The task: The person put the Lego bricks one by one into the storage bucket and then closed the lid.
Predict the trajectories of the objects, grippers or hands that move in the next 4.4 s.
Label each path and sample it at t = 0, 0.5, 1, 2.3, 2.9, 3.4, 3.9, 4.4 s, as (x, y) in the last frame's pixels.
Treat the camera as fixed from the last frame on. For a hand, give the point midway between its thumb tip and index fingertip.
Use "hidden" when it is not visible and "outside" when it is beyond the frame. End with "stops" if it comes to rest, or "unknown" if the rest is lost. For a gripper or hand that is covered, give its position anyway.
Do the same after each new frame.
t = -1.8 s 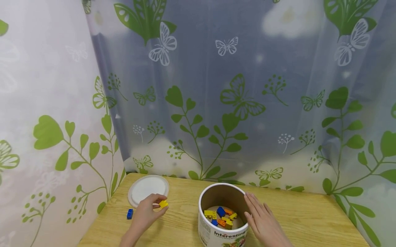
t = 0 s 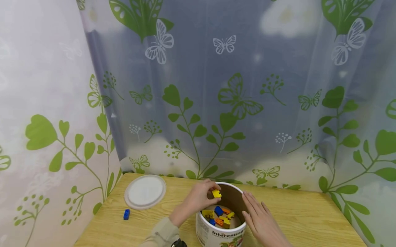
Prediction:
yellow Lego brick: (217, 194) (217, 196) (216, 209) stops
blue Lego brick: (126, 214) (126, 214) (126, 214) (126, 214) (126, 213) (127, 212) (127, 211) (139, 204)
left hand: (220, 192) (220, 193) (218, 185) (161, 181) (136, 198) (131, 207) (133, 206) (145, 199)

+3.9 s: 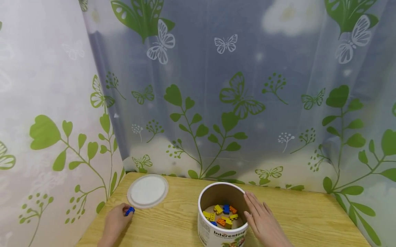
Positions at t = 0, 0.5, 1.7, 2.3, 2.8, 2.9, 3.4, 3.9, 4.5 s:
blue Lego brick: (130, 211) (141, 203) (184, 186) (209, 187) (222, 196) (223, 196) (220, 216) stops
left hand: (135, 206) (147, 199) (188, 183) (211, 185) (224, 193) (225, 193) (226, 193) (219, 185) (208, 185)

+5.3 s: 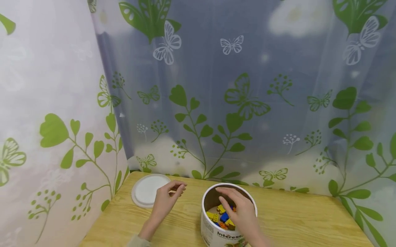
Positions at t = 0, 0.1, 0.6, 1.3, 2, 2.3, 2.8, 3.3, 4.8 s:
round white bucket lid: (152, 190) (152, 190) (152, 190) (152, 190) (151, 191) (152, 195) (155, 207) (155, 217) (161, 191)
left hand: (186, 182) (181, 180) (156, 182) (135, 190) (135, 194) (135, 196) (138, 203) (139, 208) (141, 181)
right hand: (217, 190) (211, 189) (185, 184) (171, 193) (177, 198) (180, 198) (182, 199) (179, 210) (187, 183)

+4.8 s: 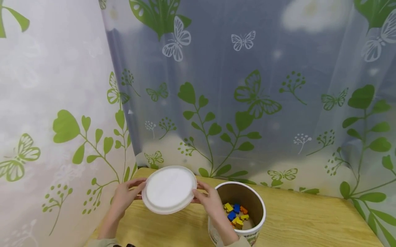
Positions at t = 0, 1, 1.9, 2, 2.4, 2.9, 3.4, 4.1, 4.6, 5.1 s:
round white bucket lid: (170, 189) (217, 186) (239, 194) (240, 195) (243, 197) (245, 191) (242, 182) (240, 196) (238, 203) (238, 205)
left hand: (149, 178) (193, 172) (211, 179) (212, 180) (215, 184) (215, 180) (212, 171) (214, 178) (213, 185) (213, 187)
right hand: (195, 181) (240, 179) (264, 188) (265, 188) (268, 192) (269, 187) (267, 185) (264, 191) (261, 199) (261, 202)

